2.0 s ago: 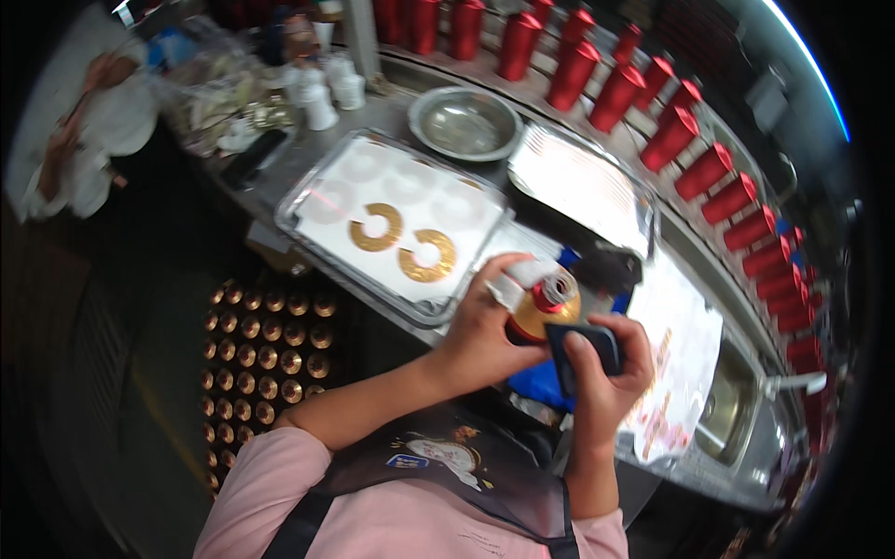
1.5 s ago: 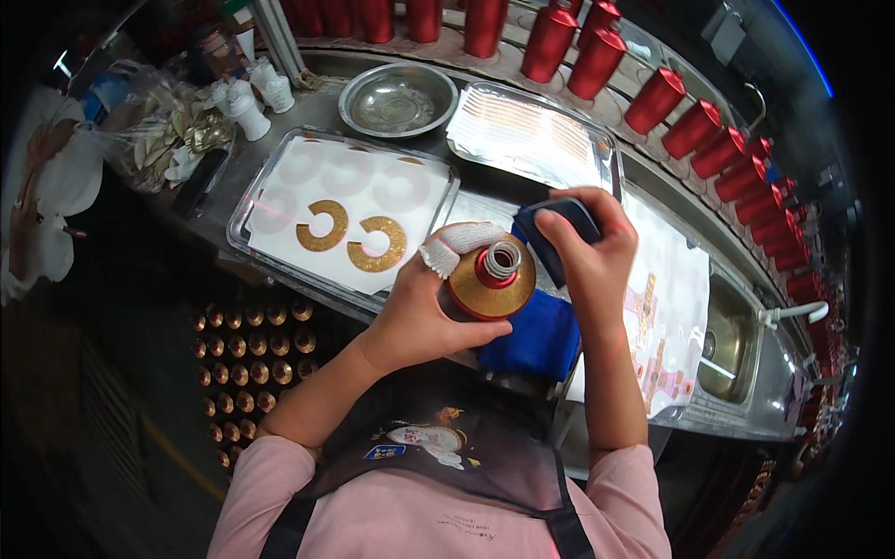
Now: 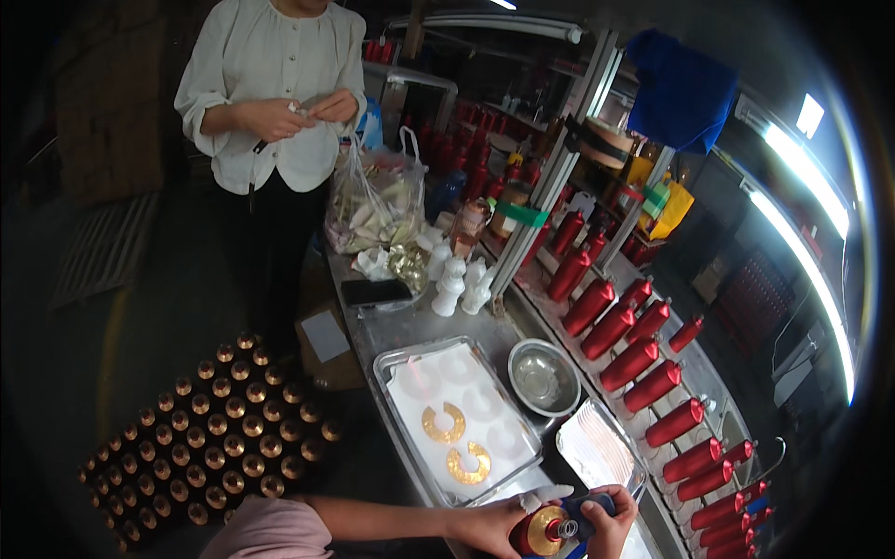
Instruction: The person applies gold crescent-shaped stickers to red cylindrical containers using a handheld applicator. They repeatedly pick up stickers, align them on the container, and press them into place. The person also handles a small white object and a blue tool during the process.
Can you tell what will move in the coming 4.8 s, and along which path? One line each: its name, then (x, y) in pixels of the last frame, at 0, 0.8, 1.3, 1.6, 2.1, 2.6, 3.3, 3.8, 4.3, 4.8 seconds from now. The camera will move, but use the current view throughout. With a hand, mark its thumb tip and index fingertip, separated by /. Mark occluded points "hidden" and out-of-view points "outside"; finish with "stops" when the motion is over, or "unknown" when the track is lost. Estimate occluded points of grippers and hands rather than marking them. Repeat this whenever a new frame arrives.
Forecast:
dark blue scraper card: (592, 510) (593, 508) (585, 548) outside (564, 558) (568, 554) (537, 542) (551, 547) (544, 549) (541, 552)
left hand: outside/(564, 497) (523, 557)/(558, 502) (540, 553)/(566, 513) (546, 548)/(565, 506) (539, 553)/(575, 510) (538, 550)/(576, 501) stops
right hand: (581, 504)/(591, 490) (583, 495)/(588, 486) (566, 546)/(582, 543) (530, 557)/outside (549, 553)/(561, 555) (553, 552)/(566, 551) (533, 548)/(539, 548) (538, 545)/(552, 544) (532, 546)/(546, 543) (527, 547)/(542, 545)

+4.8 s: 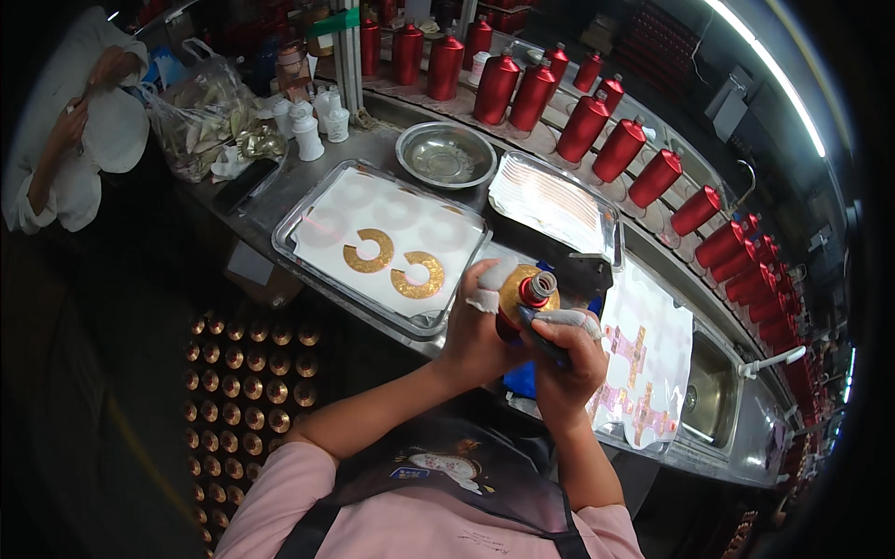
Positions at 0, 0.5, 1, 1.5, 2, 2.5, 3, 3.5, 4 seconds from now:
red bottle with gold shoulder: (526, 300) (534, 311) (533, 309) (501, 304) (490, 290) (504, 281) (506, 286) (523, 292) (530, 289)
dark blue scraper card: (543, 337) (519, 353) (576, 313) (582, 292) (582, 278) (541, 227) (548, 219) (549, 351) (504, 347)
left hand: (541, 330)/(523, 268) (534, 340)/(511, 280) (523, 350)/(523, 280) (519, 343)/(520, 273) (526, 327)/(507, 252) (520, 327)/(504, 257) (522, 335)/(503, 250) (543, 331)/(501, 260) (538, 328)/(504, 262)
right hand: (526, 338)/(537, 327) (517, 370)/(519, 365) (567, 307)/(574, 298) (573, 279)/(579, 272) (576, 265)/(581, 257) (530, 233)/(533, 225) (533, 234)/(534, 223) (536, 352)/(547, 340) (512, 350)/(509, 335)

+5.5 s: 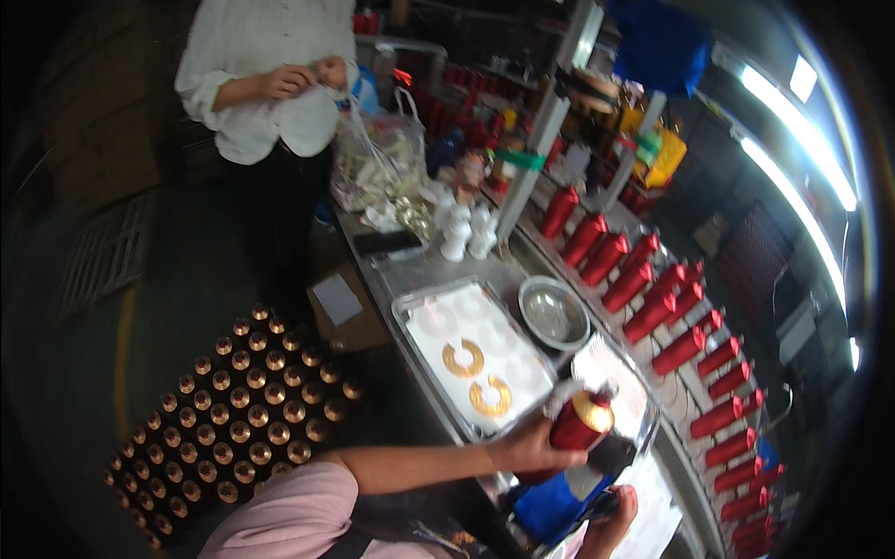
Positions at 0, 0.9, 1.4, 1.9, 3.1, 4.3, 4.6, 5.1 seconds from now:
red bottle with gold shoulder: (573, 430) (540, 497) (559, 493) (578, 491) stops
left hand: (580, 459)/(578, 382) (596, 506)/(597, 450) (590, 509)/(601, 445) (578, 477)/(599, 408) (487, 379)/(492, 305) (374, 274)/(357, 232) (374, 261)/(361, 221) (381, 233)/(377, 219)
right hand: (618, 487)/(615, 485) (522, 540)/(582, 520) (532, 538)/(584, 515) (565, 552)/(603, 519) (594, 537)/(630, 498) (591, 519)/(620, 496) (592, 519)/(621, 494) (591, 530)/(622, 510)

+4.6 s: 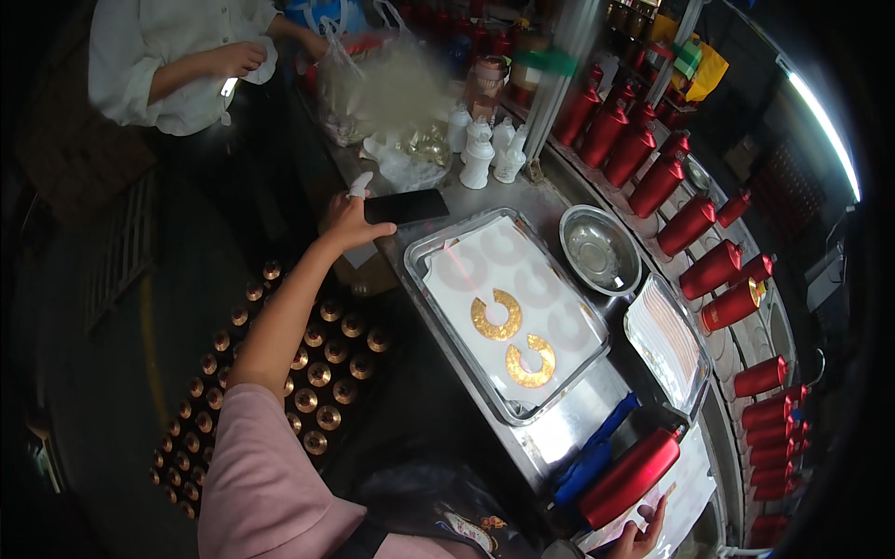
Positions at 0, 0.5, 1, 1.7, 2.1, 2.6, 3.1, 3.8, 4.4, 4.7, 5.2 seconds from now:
black smartphone: (403, 208) (416, 193) stops
small clear plastic bag with gold scraps: (411, 158) (418, 158) (408, 140) (414, 155) (415, 152) (414, 139) (413, 144) (434, 89) stops
left hand: (389, 222)/(364, 173) (396, 175)/(388, 160) (388, 127)/(374, 127) (401, 178)/(380, 152) (394, 175)/(379, 157) (374, 136)/(371, 131) (368, 153)/(364, 145) (371, 174)/(352, 153) (378, 175)/(359, 162) (383, 167)/(370, 157) (398, 165)/(383, 154)
right hand: (630, 520)/(663, 498) (628, 526)/(660, 509) (625, 516)/(655, 499) (628, 504)/(656, 486) (628, 500)/(652, 484) (633, 500)/(660, 483) (637, 504)/(663, 486) stops

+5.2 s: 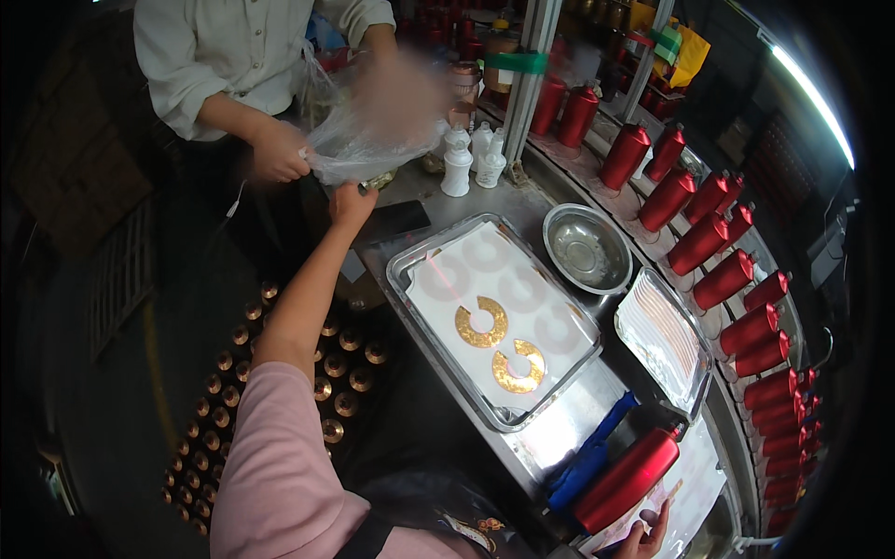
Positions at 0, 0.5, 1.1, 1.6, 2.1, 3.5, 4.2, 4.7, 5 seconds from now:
red bottle with gold shoulder: (628, 478) (628, 478) (628, 478) (628, 478) (628, 478) (617, 497) (630, 507) stops
left hand: (375, 191)/(360, 179) (389, 181)/(375, 167) (381, 242)/(361, 209) (384, 218)/(354, 196) (461, 331)/(465, 309) (564, 553)/(623, 481) (651, 293)/(641, 259) (642, 281)/(645, 255) (685, 289)/(691, 272)
right hand: (636, 523)/(663, 504) (635, 522)/(660, 504) (644, 532)/(676, 506) (638, 543)/(665, 528) (632, 541)/(662, 519) (587, 543)/(628, 518) (628, 536)/(644, 521) (624, 535)/(641, 520) (642, 538)/(663, 522)

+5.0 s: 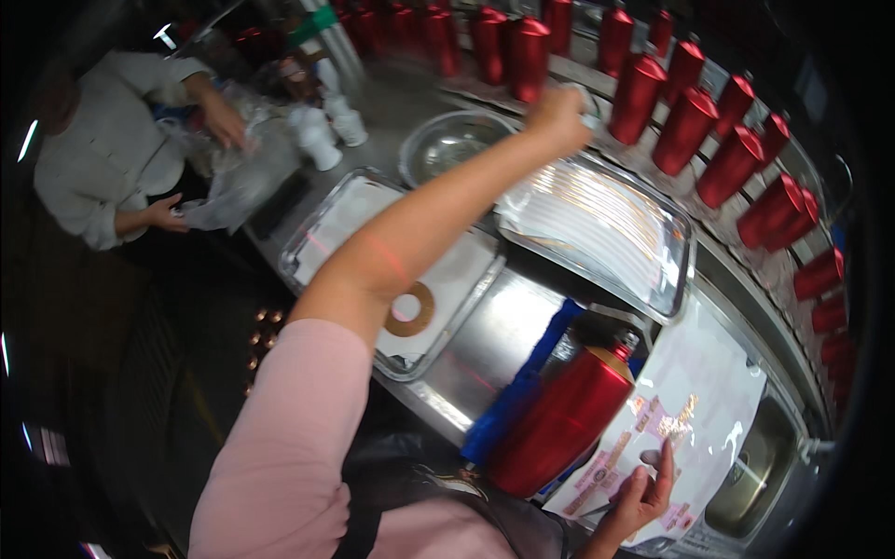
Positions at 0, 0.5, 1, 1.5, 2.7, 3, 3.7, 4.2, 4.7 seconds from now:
thin gold sticker strip: (523, 193) (708, 424) (601, 485) (528, 494) (530, 477) (537, 479) stops
left hand: (579, 131)/(582, 111) (748, 426)/(761, 398) (604, 480)/(635, 448) (504, 484)/(519, 455) (512, 462)/(521, 394) (522, 466)/(526, 392) (520, 470)/(523, 391) (514, 462)/(519, 389) (522, 469)/(523, 393)
right hand: (640, 471)/(670, 444) (731, 419)/(753, 369) (637, 472)/(633, 463) (544, 505)/(549, 501) (550, 493)/(548, 498) (553, 493)/(553, 499) (550, 495)/(549, 501) (551, 497)/(550, 503) (558, 492)/(556, 498)

